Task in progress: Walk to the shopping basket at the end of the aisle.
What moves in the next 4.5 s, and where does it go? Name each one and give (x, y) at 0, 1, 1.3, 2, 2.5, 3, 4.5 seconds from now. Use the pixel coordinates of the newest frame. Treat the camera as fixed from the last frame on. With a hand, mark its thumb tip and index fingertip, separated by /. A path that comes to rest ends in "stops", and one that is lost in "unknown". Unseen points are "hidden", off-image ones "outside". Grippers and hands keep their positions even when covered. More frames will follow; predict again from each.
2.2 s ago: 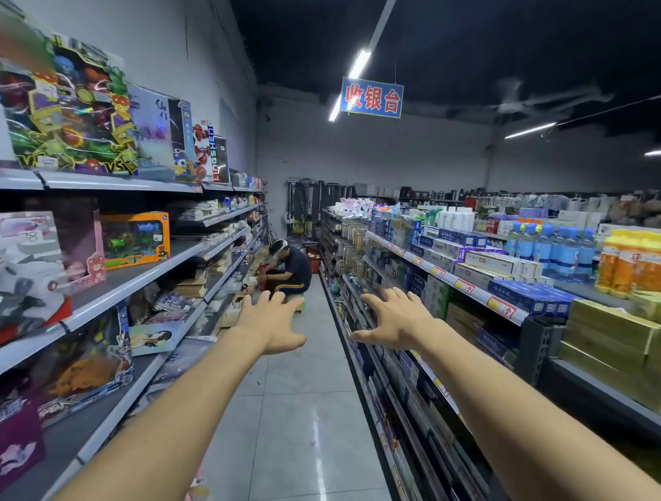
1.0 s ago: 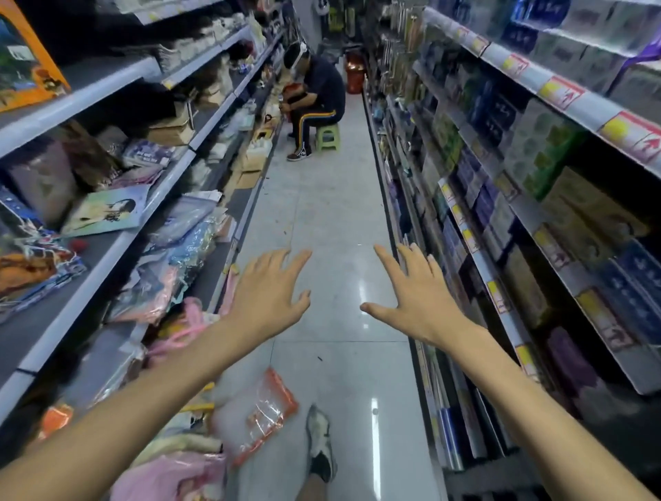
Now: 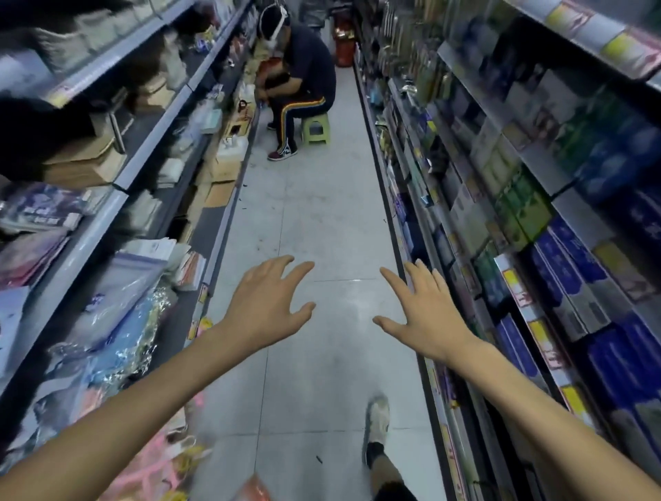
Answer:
left hand: (313, 302)/(308, 259) (311, 97)/(302, 78) (297, 63)/(290, 49) (314, 26)/(312, 16) (318, 12)/(317, 1) outside outside
right hand: (375, 311)/(386, 262) (339, 96)/(343, 75) (319, 66)/(322, 47) (330, 31)/(334, 19) (331, 15)/(335, 4) outside outside

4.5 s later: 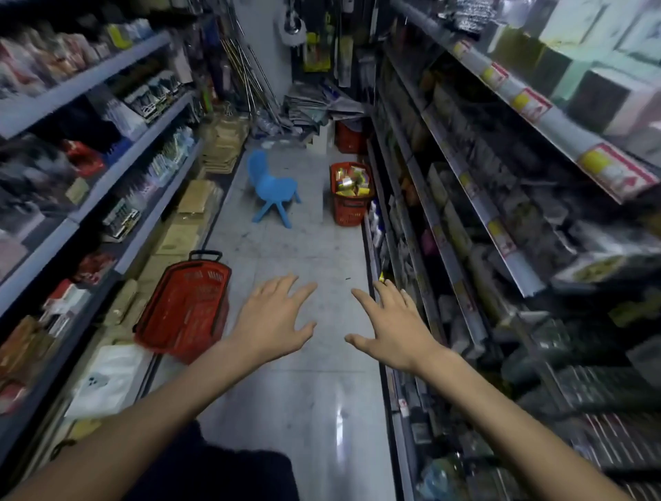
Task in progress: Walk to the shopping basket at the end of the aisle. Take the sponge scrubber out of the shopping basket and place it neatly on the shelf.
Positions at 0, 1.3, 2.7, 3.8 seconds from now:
left hand: (315, 320)/(313, 278) (295, 110)/(292, 106) (352, 93)/(359, 96) (339, 108)/(349, 114)
right hand: (347, 332)/(356, 284) (313, 112)/(322, 102) (357, 102)/(369, 101) (341, 108)/(354, 122)

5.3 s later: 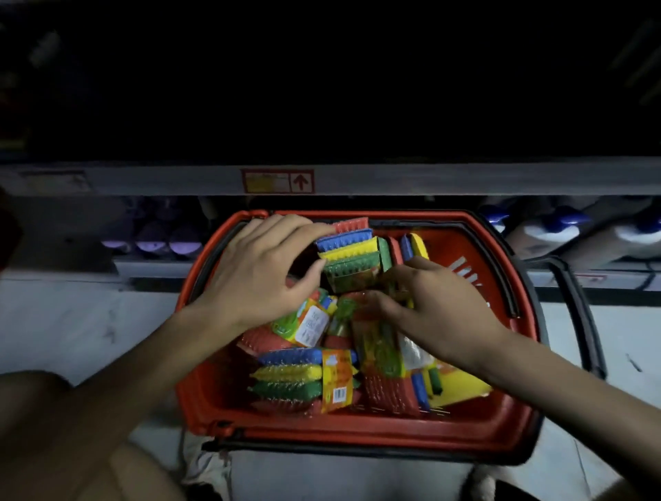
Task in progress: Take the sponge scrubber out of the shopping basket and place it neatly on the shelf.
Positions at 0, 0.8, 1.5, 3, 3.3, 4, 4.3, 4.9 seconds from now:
multicolor sponge scrubber pack: (349, 256) (349, 256) (349, 256) (328, 229) (312, 238) (275, 230) (179, 189) outside
multicolor sponge scrubber pack: (393, 367) (393, 367) (394, 364) (428, 312) (398, 339) (377, 329) (330, 314) (99, 307)
left hand: (316, 258)/(322, 225) (276, 368)/(270, 272) (344, 275)/(330, 204) (305, 270)/(299, 198) (259, 218)/(268, 237) (233, 267)/(243, 233) (131, 217)/(145, 221) outside
right hand: (370, 292)/(380, 285) (384, 383)/(435, 291) (350, 356)/(400, 297) (414, 268)/(397, 244) (357, 284)/(362, 222) (324, 285)/(327, 196) (234, 288)/(248, 213) outside

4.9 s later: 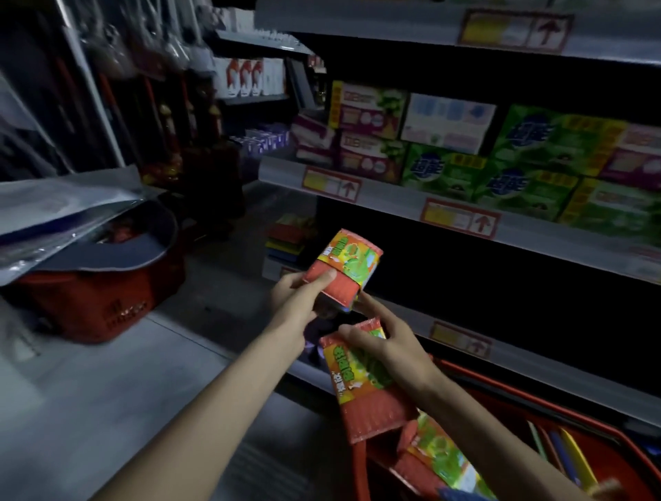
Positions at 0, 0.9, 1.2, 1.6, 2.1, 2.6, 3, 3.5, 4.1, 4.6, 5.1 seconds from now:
multicolor sponge scrubber pack: (344, 268) (326, 243) (328, 245) (321, 250) stops
multicolor sponge scrubber pack: (365, 379) (319, 314) (321, 308) (321, 309) (323, 314) (327, 318) (330, 320) (386, 347) (582, 495) outside outside
left hand: (334, 271)/(319, 274) (297, 269)/(298, 247) (304, 267)/(296, 245) (298, 267)/(290, 246) (294, 265)/(288, 248) (295, 267)/(289, 251) (295, 269)/(289, 252) (317, 273)/(327, 259) (438, 396)/(458, 383) (436, 444)/(444, 430) (384, 464)/(387, 424)
right hand: (341, 331)/(349, 290) (309, 282)/(324, 264) (307, 273)/(319, 260) (305, 276)/(320, 260) (303, 280)/(316, 258) (304, 286)/(320, 262) (310, 288)/(323, 264) (364, 301)/(385, 273) (541, 425)/(548, 398) (605, 494)/(611, 496) (571, 481)/(573, 489)

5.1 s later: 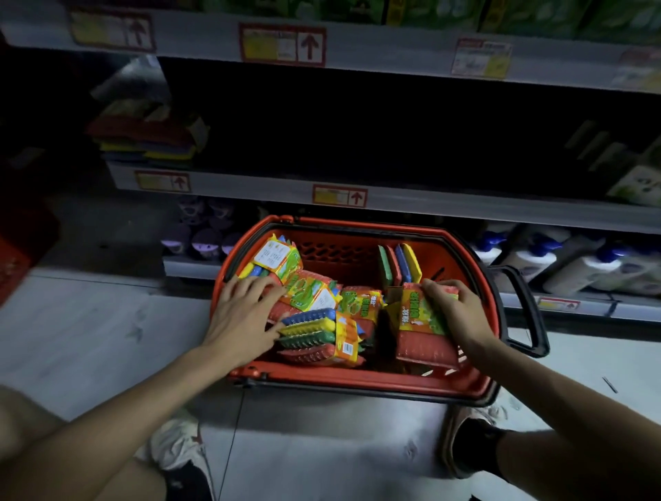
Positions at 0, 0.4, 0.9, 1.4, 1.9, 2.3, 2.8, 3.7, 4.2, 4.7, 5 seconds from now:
multicolor sponge scrubber pack: (426, 327) (391, 306) (338, 242) (280, 187) (243, 157) (220, 131) (219, 133) (217, 140) stops
left hand: (283, 321)/(282, 290) (253, 311)/(263, 288) (315, 252)/(310, 225) (272, 207)/(251, 201) (216, 174)/(206, 186) (193, 142)/(185, 153) (177, 155)/(183, 144) (168, 172)/(172, 161) (179, 173)/(179, 157) (188, 179)/(184, 158) (202, 181)/(202, 159)
right hand: (424, 281)/(430, 287) (382, 262)/(393, 262) (348, 188)/(349, 189) (300, 213)/(308, 193) (253, 191)/(262, 181) (219, 177)/(235, 152) (215, 176)/(244, 149) (234, 177)/(244, 151) (233, 162)/(241, 151) (231, 169)/(238, 141) (242, 174)/(246, 141)

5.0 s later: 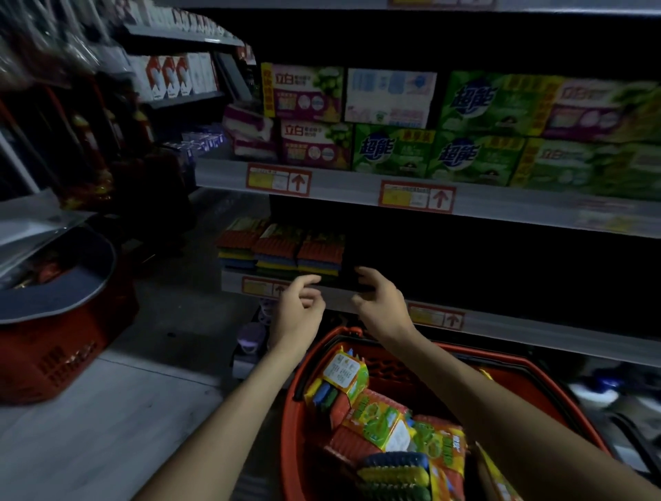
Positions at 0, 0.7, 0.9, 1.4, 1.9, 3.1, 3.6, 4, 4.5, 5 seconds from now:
multicolor sponge scrubber pack: (403, 477) (403, 477) (403, 477) (413, 495) (409, 404) (451, 428) (482, 421) (510, 419) (520, 433) (463, 415)
multicolor sponge scrubber pack: (337, 382) (337, 382) (337, 382) (337, 382) (337, 382) (365, 383) (399, 370) (421, 344) (438, 333) (406, 286)
left hand: (318, 296)/(321, 277) (381, 391)/(391, 367) (404, 397)/(413, 378) outside/(442, 437) (427, 381)/(401, 366) (368, 404)/(363, 364) (412, 358)/(383, 343) (414, 319)/(414, 329) (431, 341)/(426, 320) (403, 292)/(385, 296)
right hand: (355, 292)/(359, 262) (442, 443)/(423, 395) (462, 500)/(435, 447) outside/(434, 458) (487, 437)/(459, 399) (476, 402)/(479, 387) (499, 373)/(491, 369) (495, 351)/(489, 361) (497, 370)/(488, 311) (445, 352)/(446, 308)

